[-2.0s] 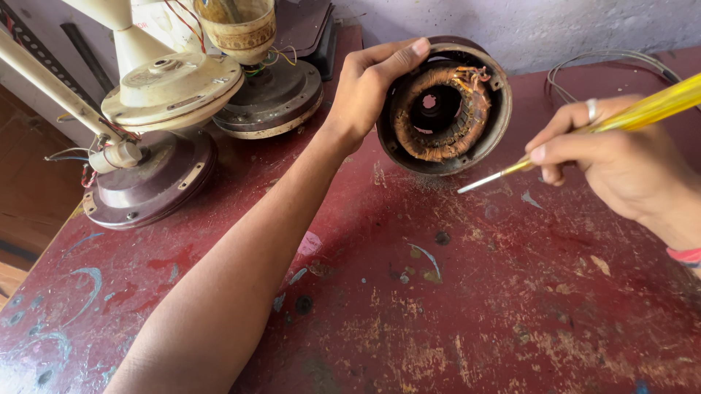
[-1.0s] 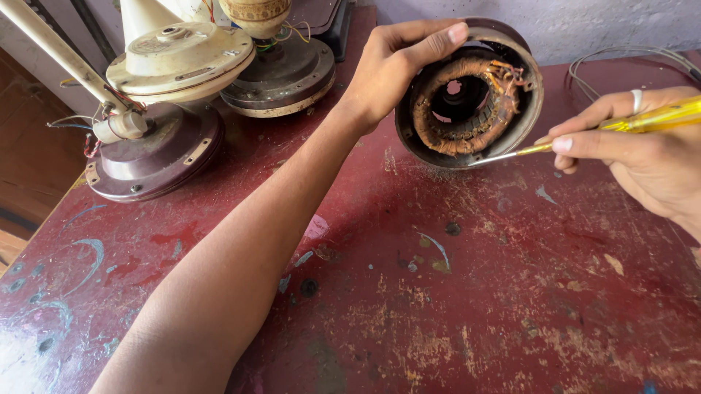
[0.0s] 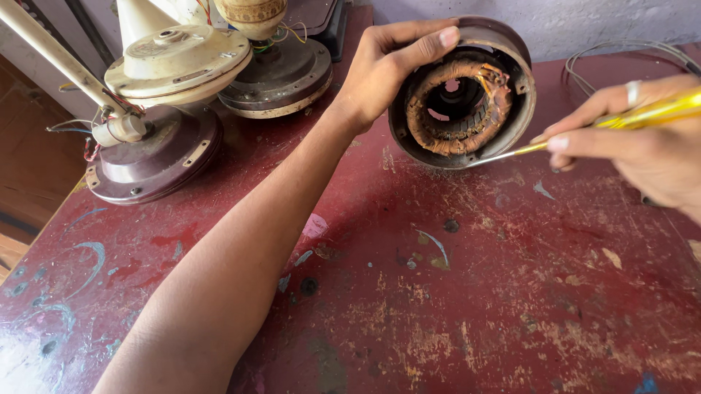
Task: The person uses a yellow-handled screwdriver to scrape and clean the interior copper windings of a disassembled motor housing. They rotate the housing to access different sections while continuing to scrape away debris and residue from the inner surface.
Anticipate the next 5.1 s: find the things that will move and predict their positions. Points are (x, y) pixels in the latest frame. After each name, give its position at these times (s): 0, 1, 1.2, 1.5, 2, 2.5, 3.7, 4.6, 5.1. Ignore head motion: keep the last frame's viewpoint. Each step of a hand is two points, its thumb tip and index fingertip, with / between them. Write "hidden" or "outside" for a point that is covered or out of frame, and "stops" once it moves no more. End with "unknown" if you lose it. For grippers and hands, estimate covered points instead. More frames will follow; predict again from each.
yellow-handled screwdriver: (589, 130) (571, 139) (568, 145) (573, 141) (568, 145) (573, 138) (565, 142) (562, 134) (553, 141)
left hand: (449, 36)/(455, 29) (447, 36)/(456, 29) (445, 33)/(455, 28) (442, 33)/(452, 28) (441, 33)/(451, 28) (438, 34)/(449, 29) (442, 36)/(453, 31) (430, 31)/(443, 30) (420, 32)/(435, 35)
right hand: (551, 140)/(545, 135) (536, 153)/(533, 146) (523, 151)/(520, 146) (516, 152)/(514, 148) (522, 153)/(515, 148) (531, 149)/(522, 144) (528, 148)/(518, 142) (553, 134)/(554, 134) (529, 143)/(516, 142)

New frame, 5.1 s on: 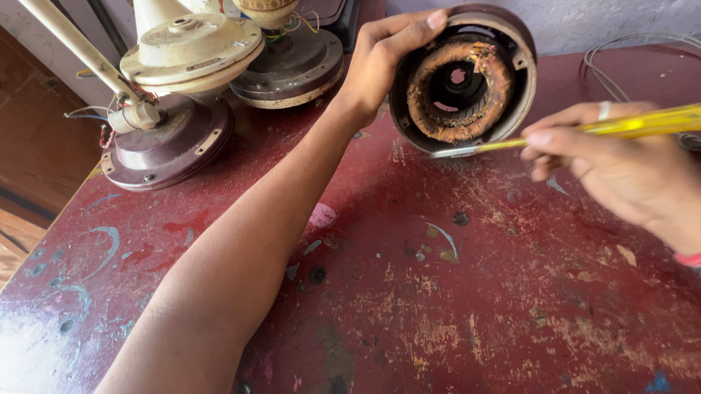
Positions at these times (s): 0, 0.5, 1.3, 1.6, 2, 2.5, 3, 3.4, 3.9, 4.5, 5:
yellow-handled screwdriver: (570, 135) (569, 134) (570, 127) (571, 126) (569, 126) (572, 126) (573, 128) (571, 128) (576, 124) (573, 126) (580, 124)
right hand: (544, 137)/(530, 136) (566, 141)/(549, 136) (572, 120)/(558, 122) (574, 114)/(562, 120) (568, 116)/(554, 123) (568, 123)/(554, 128) (566, 123)/(553, 128) (573, 117)/(555, 123) (573, 122)/(559, 128) (573, 119)/(558, 122) (574, 118)/(555, 123)

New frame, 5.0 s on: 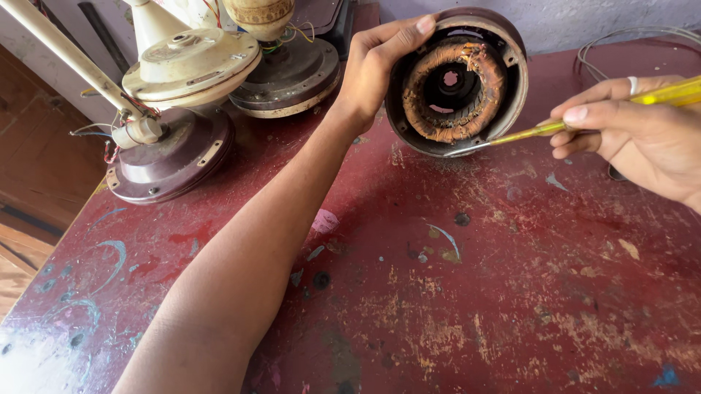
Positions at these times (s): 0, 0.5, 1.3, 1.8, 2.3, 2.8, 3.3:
yellow-handled screwdriver: (576, 120) (574, 121) (582, 125) (568, 139) (588, 134) (582, 143) (581, 147)
left hand: (425, 24)/(438, 24) (426, 22)/(442, 32) (431, 19)/(446, 32) (431, 19)/(445, 30) (436, 20)/(450, 29) stops
right hand: (570, 115)/(551, 120) (589, 109)/(570, 112) (571, 116)/(562, 124) (560, 127)/(550, 129) (561, 124)/(554, 133) (545, 139)/(536, 142) (536, 141)/(530, 142)

